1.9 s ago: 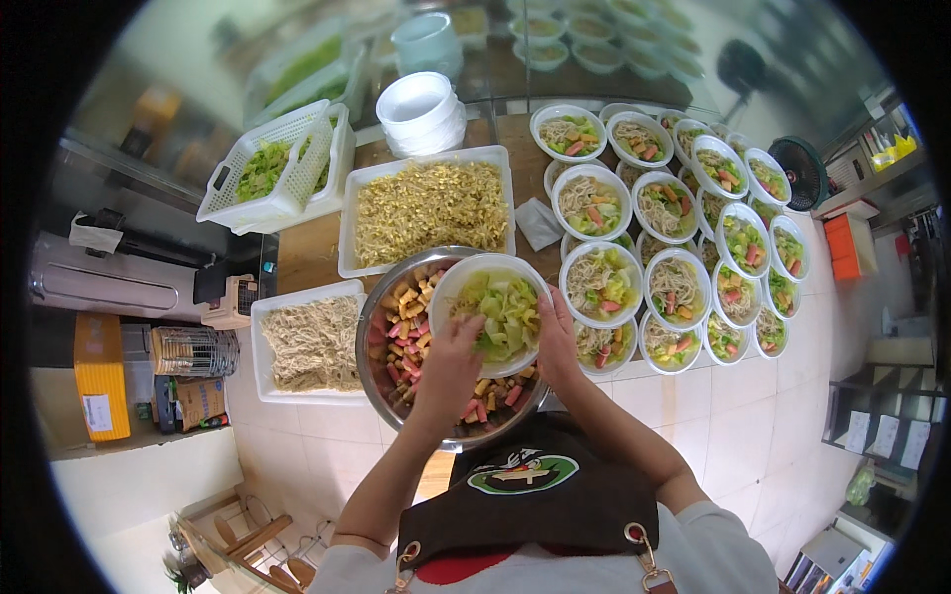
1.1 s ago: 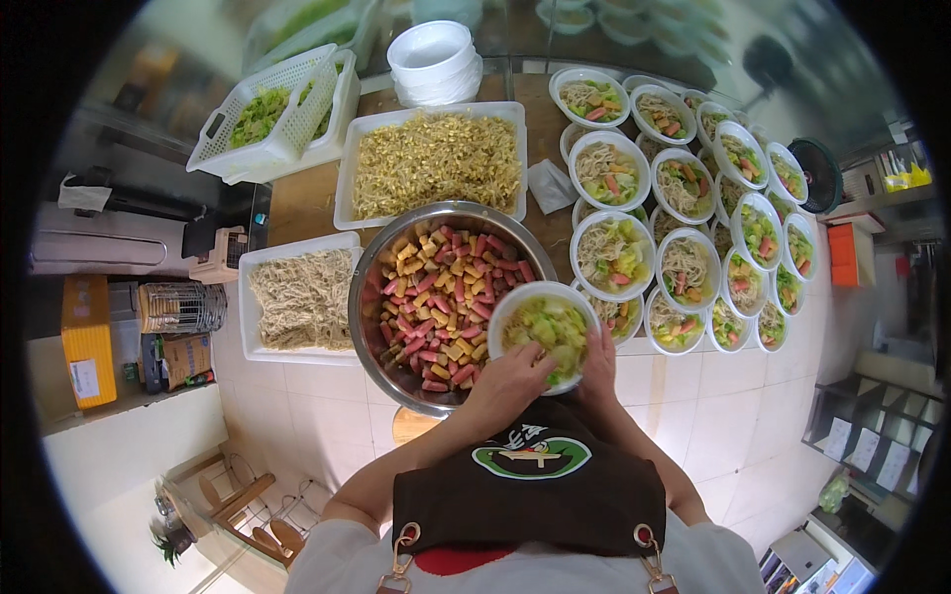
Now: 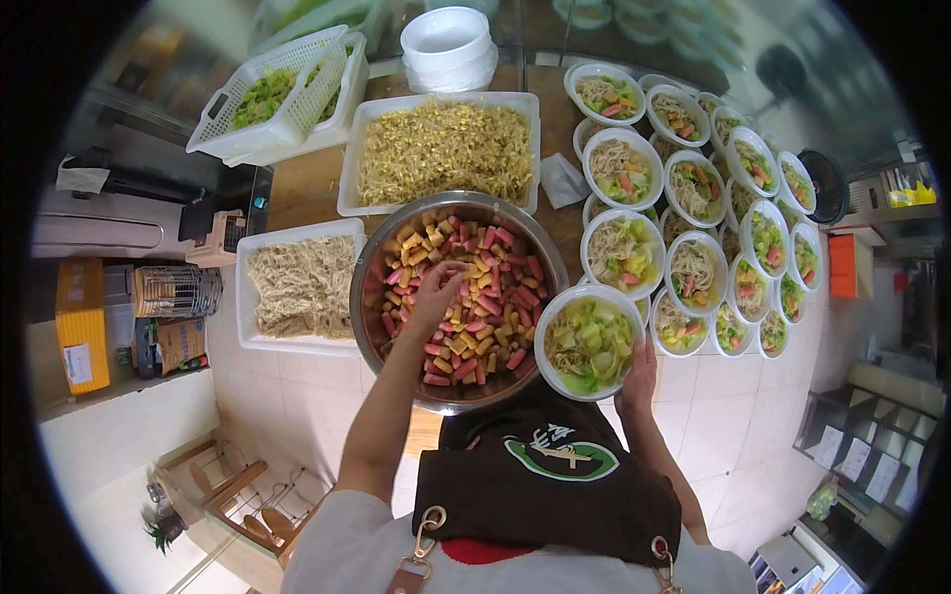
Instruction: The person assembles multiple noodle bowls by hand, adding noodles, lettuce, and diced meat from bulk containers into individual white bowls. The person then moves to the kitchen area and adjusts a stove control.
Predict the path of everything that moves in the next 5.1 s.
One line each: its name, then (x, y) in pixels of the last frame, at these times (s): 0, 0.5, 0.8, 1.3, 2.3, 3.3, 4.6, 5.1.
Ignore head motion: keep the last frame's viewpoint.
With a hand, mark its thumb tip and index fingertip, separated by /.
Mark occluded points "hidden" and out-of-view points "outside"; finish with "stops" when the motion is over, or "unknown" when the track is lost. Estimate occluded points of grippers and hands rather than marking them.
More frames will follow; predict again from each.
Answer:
white plastic bowl: (590, 342) (578, 341) (579, 346) (571, 331) (601, 320) (557, 287) (502, 238) (624, 314)
left hand: (462, 277)/(466, 270) (447, 268)/(440, 258) (433, 280)/(430, 272) (437, 270)/(429, 264) (633, 333)/(626, 321) (264, 118)/(266, 110) (479, 267)/(504, 255) (609, 310)/(614, 287)
right hand: (640, 339)/(634, 322) (629, 334)/(622, 319) (629, 340)/(622, 324) (621, 328)/(610, 312) (651, 324)/(642, 306) (616, 284)/(586, 272) (572, 249)/(552, 233) (674, 306)/(659, 286)

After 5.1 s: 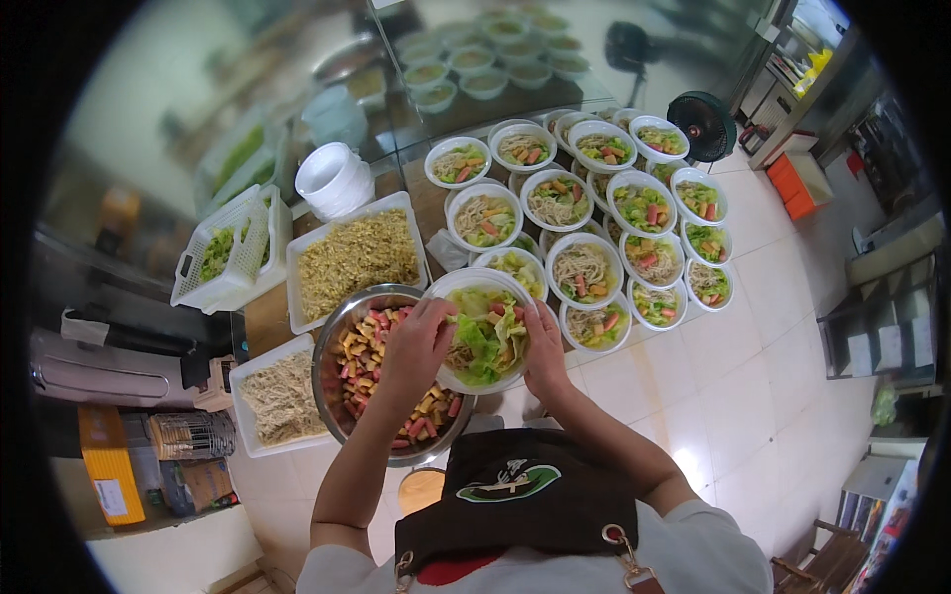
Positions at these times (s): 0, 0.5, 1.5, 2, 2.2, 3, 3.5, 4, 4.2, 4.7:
white plastic bowl: (478, 330) (517, 314) (575, 222) (575, 222) (577, 225) (572, 214) (575, 204) (571, 210) stops
left hand: (454, 330)/(450, 312) (514, 323)/(522, 308) (512, 307)/(510, 302) (502, 311)/(500, 306) (511, 307)/(509, 300) (570, 326)/(578, 302) stops
right hand: (531, 306)/(514, 296) (565, 310)/(554, 303) (609, 239)/(601, 237) (614, 240)/(607, 239) (613, 246)/(609, 245) (615, 237)/(614, 241) (611, 236)/(607, 234) stops

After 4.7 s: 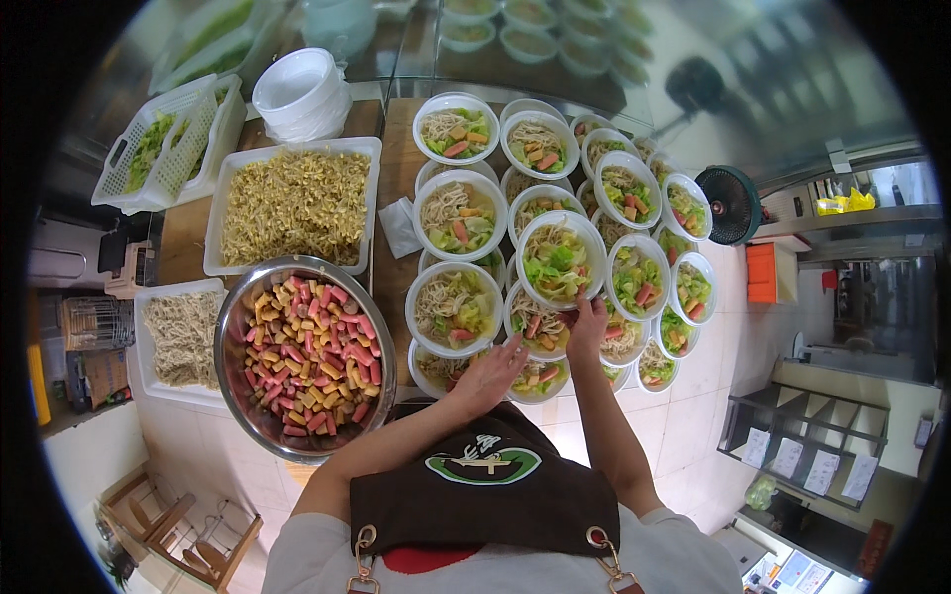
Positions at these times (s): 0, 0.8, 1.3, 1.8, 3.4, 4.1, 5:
white plastic bowl: hidden (297, 76) (299, 75) (292, 51) (315, 298) (315, 346) (257, 374)
left hand: (507, 374)/(522, 349) (424, 230)/(431, 216) (304, 106)/(298, 102) (289, 114)/(293, 98) (333, 295)/(331, 264) (186, 364)/(173, 356) (121, 347)/(117, 334)
right hand: (583, 295)/(581, 289) (598, 336)/(592, 328) (578, 378)/(567, 374) (477, 286)/(463, 273) (372, 299)/(368, 273) (391, 344)/(381, 321) (331, 373)/(323, 345)

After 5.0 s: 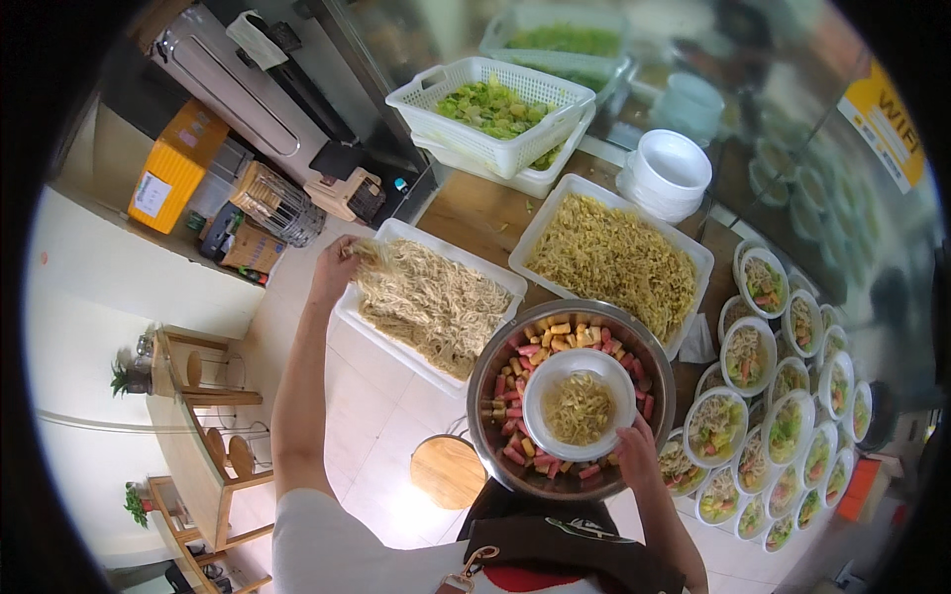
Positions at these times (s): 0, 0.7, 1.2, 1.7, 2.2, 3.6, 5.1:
white plastic bowl: (580, 404) (572, 430) (562, 444) (566, 433) (555, 380) (552, 343) (563, 331)
handful of noodles: (373, 264) (380, 289) (577, 461) (586, 458) (505, 336) hidden hidden
left hand: (360, 259)/(362, 243) (373, 281)/(384, 264) (557, 455)/(593, 432) (554, 446)/(585, 444) (453, 305)/(484, 289) (491, 129)/(495, 124) (524, 91)/(522, 88)
right hand: (622, 433)/(617, 404) (613, 453)/(605, 426) (609, 469)/(603, 435) (610, 466)/(608, 425) (595, 419)/(594, 383) (587, 375)/(591, 346) (592, 371)/(595, 349)

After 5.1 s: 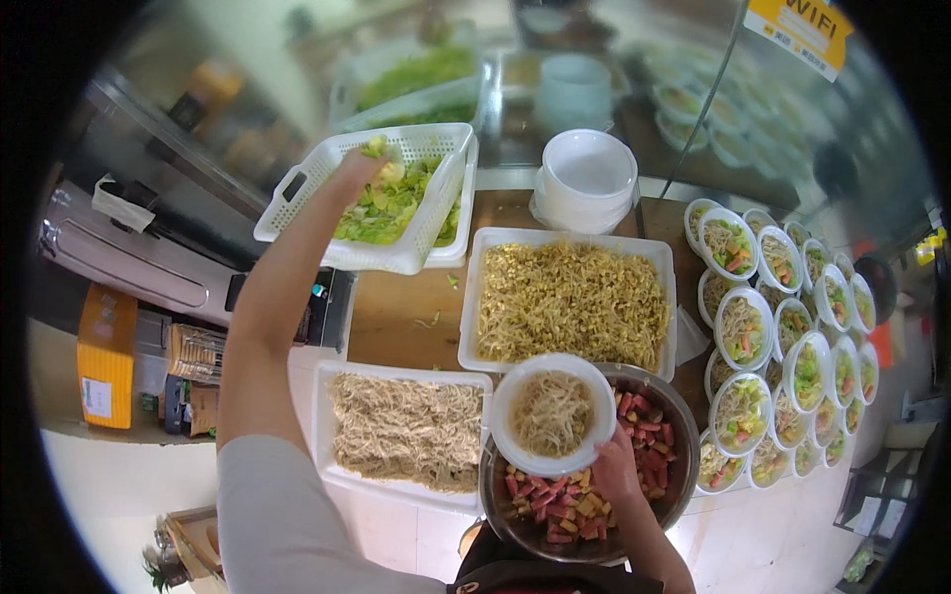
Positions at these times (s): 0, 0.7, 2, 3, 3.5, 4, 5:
white plastic bowl: (553, 414) (631, 469) (718, 481) (725, 495) (722, 490) (755, 469) (796, 272)
handful of lettuce: (377, 151) (646, 471) hidden hidden hidden hidden hidden
left hand: (397, 158)/(394, 153) (637, 476)/(651, 440) (539, 335)/(549, 322) (622, 423)/(623, 413) (732, 510)/(742, 492) (734, 517)/(755, 498) (542, 530)/(552, 509)
right hand: (602, 445)/(593, 414) (657, 478)/(651, 448) (741, 508)/(734, 483) (744, 516)/(740, 490) (730, 512)/(732, 482) (739, 489)/(742, 465) (798, 290)/(796, 287)

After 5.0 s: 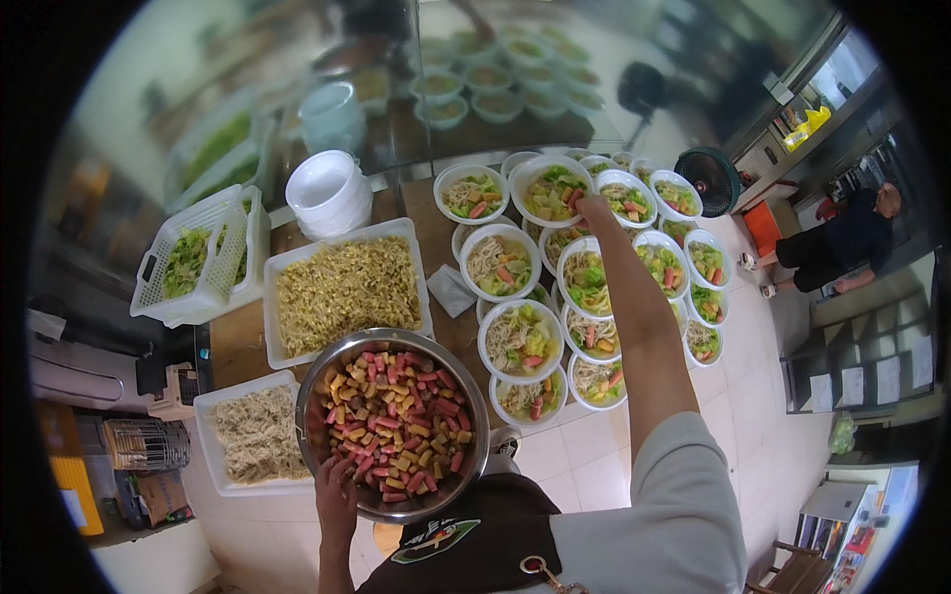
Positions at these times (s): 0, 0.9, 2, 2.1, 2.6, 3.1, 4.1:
white plastic bowl: (321, 181) (321, 181) (536, 418) (531, 428) (482, 387) (387, 357) (441, 382)
left hand: (350, 486)/(346, 464) (345, 472)/(336, 451) (351, 351)/(337, 334) (330, 319)/(317, 308) (316, 291)/(316, 280) (378, 346)/(385, 325) (346, 297)/(345, 289)
right hand: (573, 205)/(571, 204) (370, 178)/(394, 170) (559, 409)/(547, 398) (555, 423)/(543, 410) (515, 390)/(512, 367) (421, 355)/(416, 336) (472, 381)/(472, 358)

